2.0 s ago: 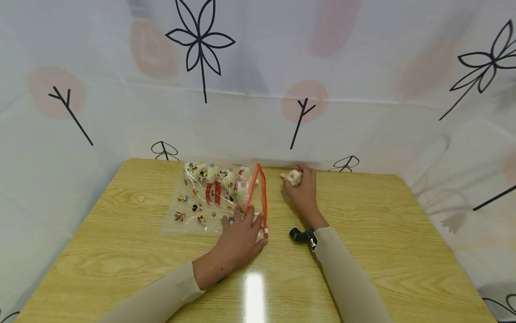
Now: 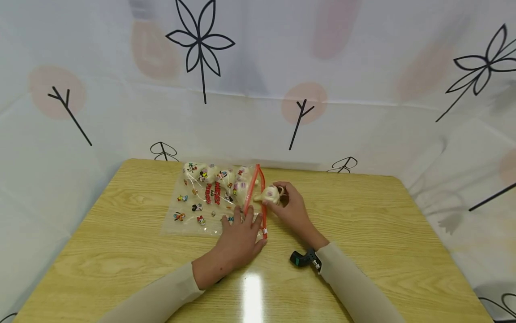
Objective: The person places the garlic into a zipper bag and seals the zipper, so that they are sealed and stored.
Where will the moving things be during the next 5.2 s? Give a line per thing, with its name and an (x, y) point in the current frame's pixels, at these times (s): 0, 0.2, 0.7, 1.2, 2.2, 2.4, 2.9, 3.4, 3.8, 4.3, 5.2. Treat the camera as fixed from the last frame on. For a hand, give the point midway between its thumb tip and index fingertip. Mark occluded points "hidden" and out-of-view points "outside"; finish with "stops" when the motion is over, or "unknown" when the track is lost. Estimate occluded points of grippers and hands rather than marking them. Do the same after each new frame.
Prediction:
white garlic bulb: (271, 194) (270, 194) (267, 193) (258, 198) (255, 195) (254, 195) (249, 189) (244, 186) (243, 188) (245, 192) (232, 190)
right hand: (276, 194) (275, 193) (274, 194) (268, 200) (261, 199) (260, 199) (256, 194) (251, 192) (250, 194) (259, 195) (249, 198)

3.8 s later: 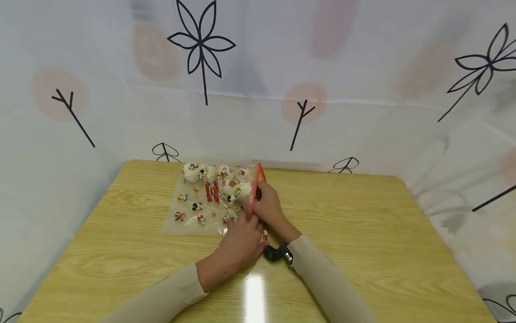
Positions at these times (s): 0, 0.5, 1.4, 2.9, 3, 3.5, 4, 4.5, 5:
white garlic bulb: (244, 189) (247, 193) (234, 191) stops
left hand: (270, 235) (272, 232) (272, 234) (275, 232) (276, 233) (276, 235) (270, 245) (272, 252) (278, 250)
right hand: (252, 195) (260, 196) (251, 199) (281, 214) (282, 216) (278, 227) (275, 237) stops

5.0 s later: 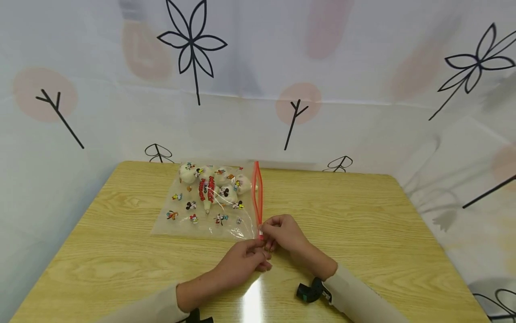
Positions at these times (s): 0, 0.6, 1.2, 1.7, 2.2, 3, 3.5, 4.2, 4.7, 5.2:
left hand: (273, 249) (268, 241) (267, 237) (267, 237) (266, 237) (266, 238) (266, 240) stops
right hand: (268, 233) (268, 235) (266, 236) (266, 240) (266, 242) (265, 223) (265, 210) (266, 193) (267, 184) (270, 176)

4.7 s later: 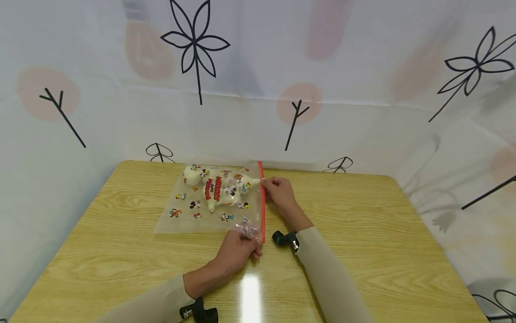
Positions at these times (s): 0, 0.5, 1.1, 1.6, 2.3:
right hand: (269, 184) (272, 176) (273, 172) (274, 170) unknown

